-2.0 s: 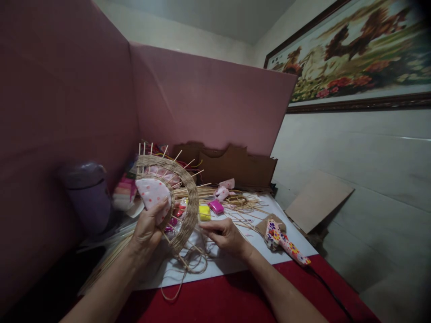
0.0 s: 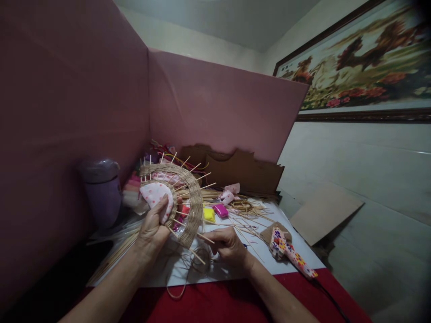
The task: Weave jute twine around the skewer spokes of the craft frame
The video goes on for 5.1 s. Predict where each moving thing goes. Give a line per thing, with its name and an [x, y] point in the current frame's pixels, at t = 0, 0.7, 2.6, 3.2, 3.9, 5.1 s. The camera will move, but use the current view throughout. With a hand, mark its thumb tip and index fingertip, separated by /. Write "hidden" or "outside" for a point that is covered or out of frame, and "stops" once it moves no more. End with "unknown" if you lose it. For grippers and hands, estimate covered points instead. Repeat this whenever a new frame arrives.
semicircular woven craft frame with skewer spokes: [172, 197] [168, 194] [179, 189] [179, 194] [182, 195] [173, 187]
loose strand of jute twine: [193, 262] [191, 262] [199, 258] [205, 249] [206, 250] [210, 249]
left hand: [169, 199]/[172, 196] [165, 196]/[166, 193] [180, 193]/[184, 187] [193, 204]/[198, 195] [205, 220]/[206, 213] [196, 220]/[202, 203]
right hand: [208, 243]/[197, 240] [207, 254]/[206, 262] [208, 240]/[202, 237] [214, 228]/[211, 233] [212, 230]/[211, 240] [224, 224]/[221, 224]

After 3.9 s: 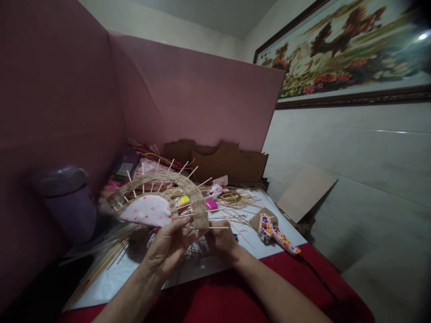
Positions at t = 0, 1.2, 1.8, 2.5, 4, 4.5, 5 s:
semicircular woven craft frame with skewer spokes: [164, 197] [153, 190] [159, 187] [161, 193] [171, 191] [178, 190] [181, 194]
loose strand of jute twine: [197, 249] [199, 247] [201, 247] [200, 246] [207, 241] [210, 236] [215, 227]
left hand: [191, 220]/[191, 212] [182, 221]/[187, 202] [184, 226]/[191, 207] [182, 226]/[189, 206] [183, 235]/[193, 211] [182, 240]/[196, 216] [182, 242]/[196, 220]
right hand: [201, 228]/[201, 237] [211, 220]/[209, 221] [212, 219]/[211, 220] [208, 215]/[207, 220] [210, 220]/[209, 223] [210, 217]/[212, 219] [214, 210]/[216, 213]

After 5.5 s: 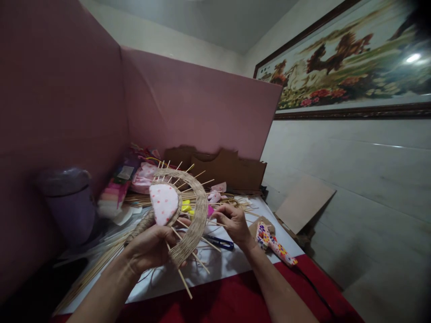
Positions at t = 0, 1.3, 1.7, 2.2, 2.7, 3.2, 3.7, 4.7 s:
semicircular woven craft frame with skewer spokes: [178, 199] [182, 200] [185, 203] [187, 204] [189, 206] [190, 206] [195, 212] [201, 221]
loose strand of jute twine: [213, 226] [220, 224] [222, 224] [229, 225] [227, 223] [230, 224] [236, 222] [246, 223]
left hand: [177, 245]/[190, 222] [171, 247]/[187, 231] [173, 249]/[189, 235] [170, 251]/[189, 235] [172, 253]/[186, 238] [172, 254]/[188, 241] [171, 257]/[188, 246] [169, 269]/[192, 259]
right hand: [213, 213]/[214, 218] [222, 208]/[220, 210] [222, 208]/[220, 209] [226, 203]/[227, 206] [223, 203]/[224, 208] [228, 201]/[227, 203] [234, 197]/[235, 202] [247, 203]/[248, 208]

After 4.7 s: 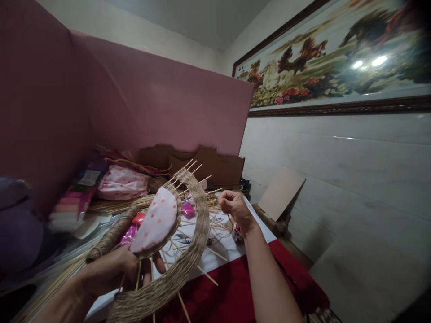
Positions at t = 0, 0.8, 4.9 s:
semicircular woven craft frame with skewer spokes: [174, 224] [176, 224] [157, 233]
left hand: [135, 282]/[163, 266] [138, 290]/[168, 262] [128, 216]/[136, 216]
right hand: [219, 200]/[222, 205] [212, 202]/[213, 203] [214, 212]/[203, 220]

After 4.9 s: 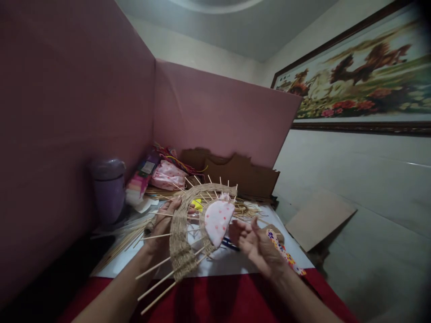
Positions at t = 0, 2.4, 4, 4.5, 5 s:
semicircular woven craft frame with skewer spokes: [203, 220] [229, 208] [242, 197] stops
loose strand of jute twine: hidden [188, 229] [208, 230] [205, 233] [206, 234]
left hand: [185, 200]/[188, 202] [200, 217]/[206, 213] [207, 225]/[210, 230] [209, 225]/[214, 226] unknown
right hand: [252, 215]/[239, 220] [234, 208]/[233, 209] [246, 203]/[246, 202] stops

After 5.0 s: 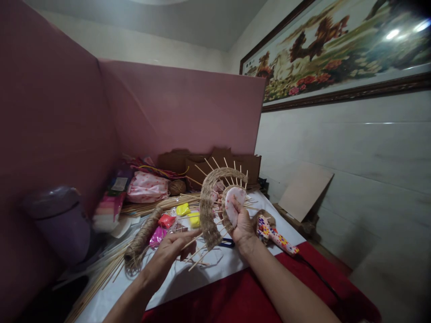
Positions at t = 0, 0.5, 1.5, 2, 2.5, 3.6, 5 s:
loose strand of jute twine: [190, 246] [191, 248] [143, 272] stops
right hand: [230, 198]/[229, 199] [233, 197]/[232, 197] [236, 196]/[236, 195] [234, 198]/[235, 197] [233, 199]/[231, 199] stops

